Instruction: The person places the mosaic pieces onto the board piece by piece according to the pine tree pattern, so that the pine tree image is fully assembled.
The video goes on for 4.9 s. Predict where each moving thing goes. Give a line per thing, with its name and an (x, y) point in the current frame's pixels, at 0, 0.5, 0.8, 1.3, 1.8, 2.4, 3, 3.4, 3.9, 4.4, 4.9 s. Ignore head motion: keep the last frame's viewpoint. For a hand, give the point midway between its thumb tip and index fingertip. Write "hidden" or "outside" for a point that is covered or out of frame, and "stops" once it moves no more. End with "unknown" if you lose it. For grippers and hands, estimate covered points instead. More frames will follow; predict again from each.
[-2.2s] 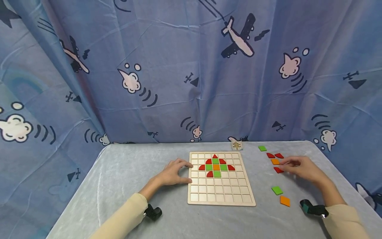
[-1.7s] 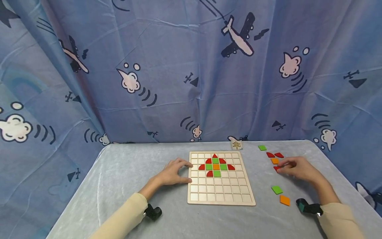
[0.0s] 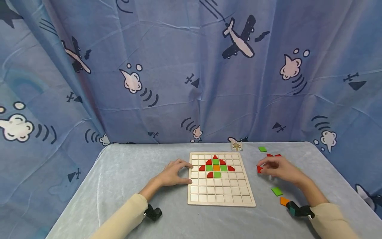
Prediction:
red quarter-circle tile: (260, 169) (250, 170) (245, 171) (236, 172) (227, 173) (224, 174) stops
right hand: (265, 168) (255, 169) (250, 169) (241, 172) (233, 173) (231, 174) (233, 173) (240, 173) (253, 172) (266, 174) (278, 183)

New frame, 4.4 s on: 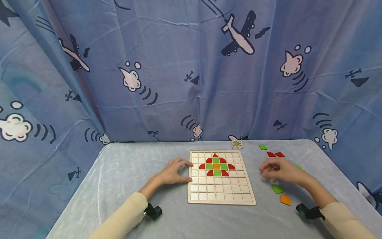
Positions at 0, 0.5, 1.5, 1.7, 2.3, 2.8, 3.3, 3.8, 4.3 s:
orange square tile: (285, 200) (285, 200) (286, 199) (285, 198) (285, 199) (274, 190) (258, 183) (244, 181) (231, 180)
right hand: (266, 173) (279, 181) (290, 198) (289, 199) (289, 198) (278, 187) (263, 181) (250, 180) (236, 178)

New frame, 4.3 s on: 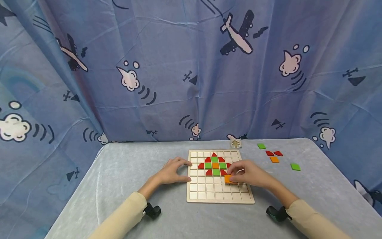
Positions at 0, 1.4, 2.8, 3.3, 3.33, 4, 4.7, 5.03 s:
orange square tile: (229, 179) (217, 179) stops
green square tile: (276, 188) (276, 188) (276, 188) (276, 188) (276, 188) (276, 187) (273, 188) (265, 184)
right hand: (234, 177) (226, 177) (263, 169) (278, 179) (278, 180) (279, 188) (278, 185) (271, 181)

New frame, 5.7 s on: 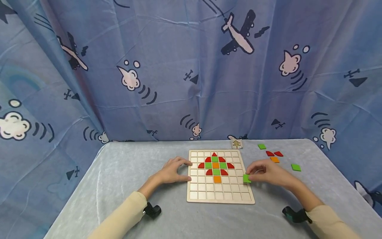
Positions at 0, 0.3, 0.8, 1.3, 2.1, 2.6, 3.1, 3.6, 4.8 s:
green square tile: (247, 179) (239, 179) (227, 179) (217, 179) (211, 179) stops
right hand: (254, 176) (245, 176) (233, 176) (223, 177) (217, 176) (216, 176) (216, 177) (218, 175) (266, 166)

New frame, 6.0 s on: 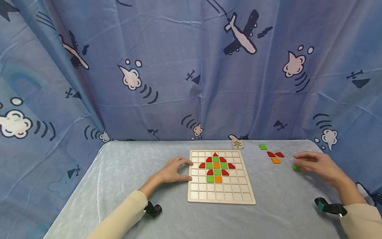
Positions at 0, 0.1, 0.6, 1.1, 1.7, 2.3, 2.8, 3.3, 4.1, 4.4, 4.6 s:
green square tile: (297, 168) (297, 168) (297, 167) (298, 167) (296, 168) (283, 167) (269, 170) (254, 171) (235, 177) (231, 179) (230, 179)
right hand: (298, 160) (300, 161) (301, 167) (300, 169) (301, 166) (288, 165) (274, 168) (260, 170) (241, 175) (237, 177) (237, 178)

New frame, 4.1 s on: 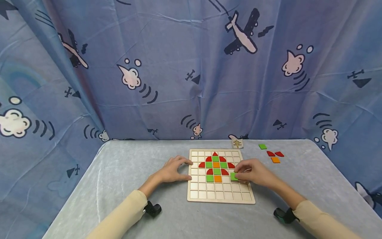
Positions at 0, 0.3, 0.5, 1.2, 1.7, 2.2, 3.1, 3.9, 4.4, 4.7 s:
green square tile: (235, 177) (231, 178) (230, 179) (226, 179) stops
right hand: (241, 175) (237, 177) (237, 177) (232, 177) (240, 174) (262, 164) (287, 154) stops

